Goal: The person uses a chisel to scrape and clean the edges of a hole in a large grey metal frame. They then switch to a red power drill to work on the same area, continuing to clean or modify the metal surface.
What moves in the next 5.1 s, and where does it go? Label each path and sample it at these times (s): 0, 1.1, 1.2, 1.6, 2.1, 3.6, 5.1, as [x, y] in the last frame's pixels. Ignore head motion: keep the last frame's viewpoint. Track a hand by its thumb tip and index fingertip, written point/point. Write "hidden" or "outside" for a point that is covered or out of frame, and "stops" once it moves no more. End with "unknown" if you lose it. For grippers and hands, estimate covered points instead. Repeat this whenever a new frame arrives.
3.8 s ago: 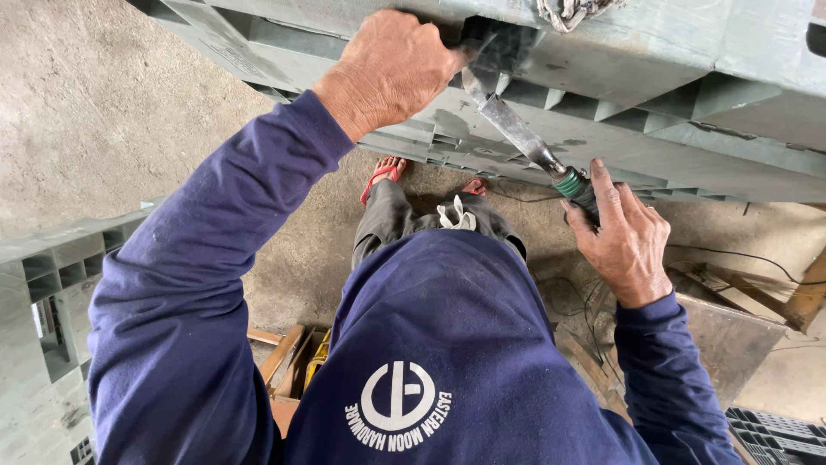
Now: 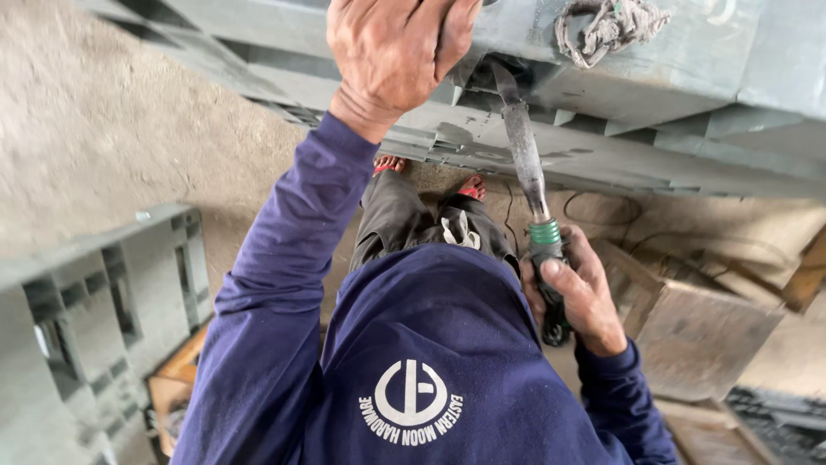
green-handled soldering iron with hooked blade: [537, 207] [486, 189] [485, 188] [486, 190] [483, 216] [578, 212] [575, 211]
left hand: [471, 7]/outside [589, 69]/[611, 4] [595, 73]/[619, 7] [614, 73]/[641, 4] [617, 74]/[649, 5] [589, 50]/outside [587, 54]/outside
right hand: [550, 261]/[539, 237] [473, 224]/[485, 200] [471, 222]/[482, 197] [473, 223]/[475, 201] [478, 259]/[449, 234] [544, 294]/[610, 243] [542, 296]/[598, 247]

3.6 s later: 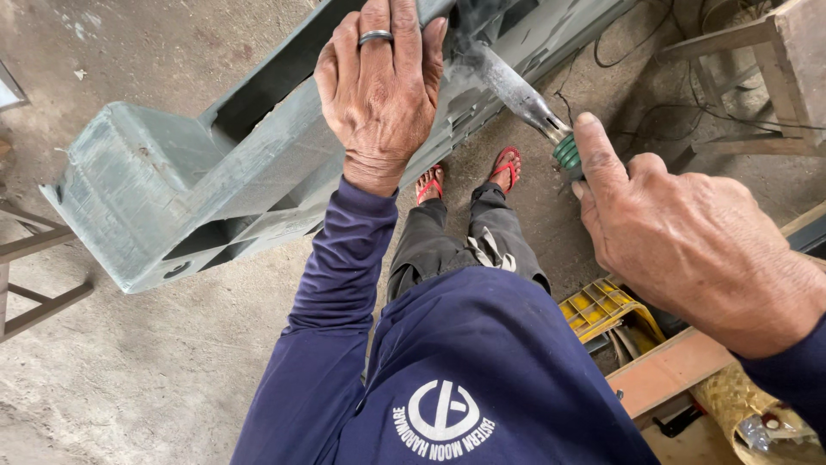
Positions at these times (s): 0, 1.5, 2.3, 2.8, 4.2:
green-handled soldering iron with hooked blade: [549, 125] [544, 128] [565, 118] [565, 119] [554, 126]
right hand: [584, 208]/[599, 119] [581, 214]/[592, 132] [600, 184]/[617, 115] [603, 182]/[618, 118] [592, 215]/[599, 126]

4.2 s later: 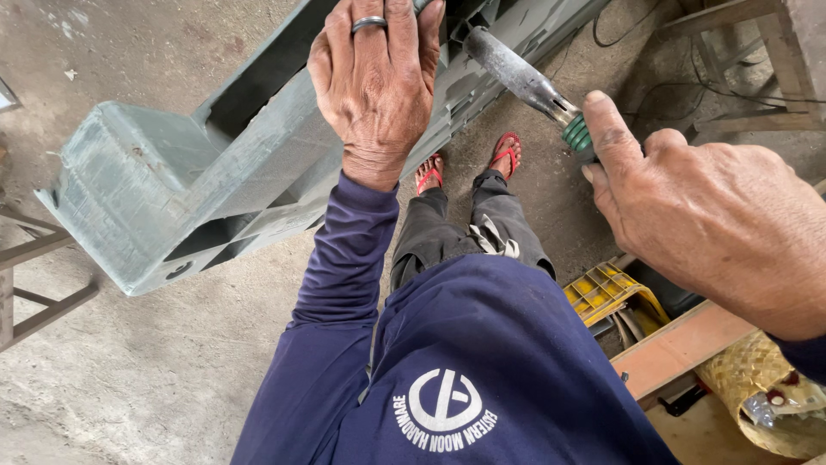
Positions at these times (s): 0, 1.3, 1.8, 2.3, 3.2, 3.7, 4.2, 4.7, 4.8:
green-handled soldering iron with hooked blade: [559, 108] [562, 106] [557, 103] [560, 101] [563, 100] [592, 155] [749, 73] outside outside
left hand: [432, 10]/outside [432, 3]/outside [430, 7]/outside [429, 5]/outside outside [352, 65]/[319, 18] [740, 165]/[726, 120] outside outside
right hand: [600, 199]/[606, 107] [599, 186]/[616, 94] [592, 184]/[606, 90] [599, 195]/[602, 101] [600, 186]/[610, 94] [634, 228]/[636, 158] [763, 146]/[735, 89] outside [814, 43]/[806, 24]

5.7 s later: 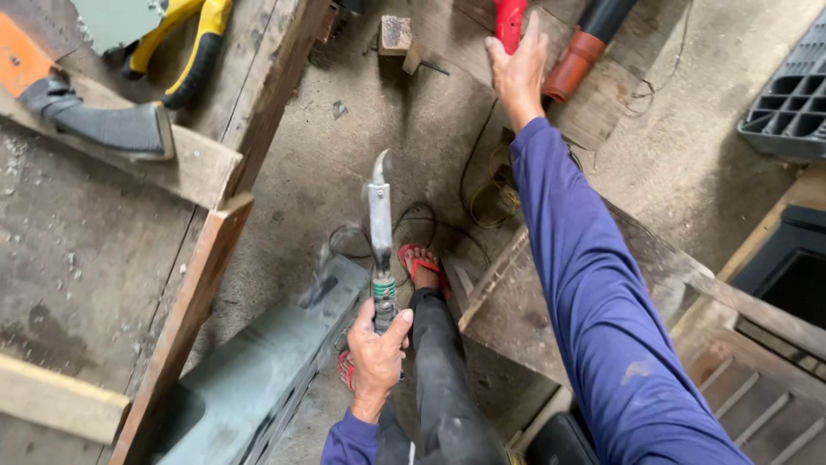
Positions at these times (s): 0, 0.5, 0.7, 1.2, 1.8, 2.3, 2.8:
green-handled soldering iron with hooked blade: [382, 262] [373, 243] [348, 277] [400, 336] outside outside outside
red heat gun: [511, 18] [449, 115] [401, 251] outside outside outside outside
left hand: [408, 312]/[403, 310] [402, 291]/[394, 290] [384, 320]/[380, 315] [426, 390]/[418, 386] outside outside outside
right hand: [490, 45]/[539, 9] [441, 181]/[461, 140] [396, 322]/[416, 270] outside/[429, 448] outside outside outside

